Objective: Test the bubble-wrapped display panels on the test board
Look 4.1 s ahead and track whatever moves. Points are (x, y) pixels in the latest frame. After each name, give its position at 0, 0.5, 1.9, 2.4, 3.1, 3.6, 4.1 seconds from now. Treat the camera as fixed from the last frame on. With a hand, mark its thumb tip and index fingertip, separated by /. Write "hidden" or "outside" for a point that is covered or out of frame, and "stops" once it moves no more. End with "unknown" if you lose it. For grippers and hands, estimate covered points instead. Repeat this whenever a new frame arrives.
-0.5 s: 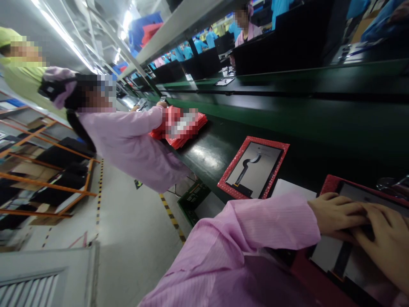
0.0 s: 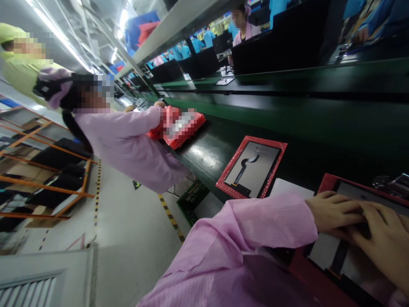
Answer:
left hand: (352, 234)/(360, 216) (347, 243)/(359, 218) unknown
right hand: (352, 223)/(354, 210) (346, 221)/(354, 205) outside unknown

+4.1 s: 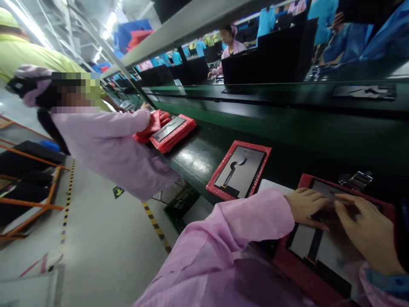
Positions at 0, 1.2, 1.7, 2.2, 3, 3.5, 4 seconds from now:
left hand: (325, 226)/(331, 202) (331, 227)/(328, 210) (327, 224)/(326, 212) (326, 222)/(325, 211) (327, 222)/(326, 210) (323, 219)/(326, 210) (321, 219)/(326, 209)
right hand: (338, 202)/(336, 198) (334, 206)/(329, 201) (335, 204)/(330, 198) (333, 205)/(329, 201) stops

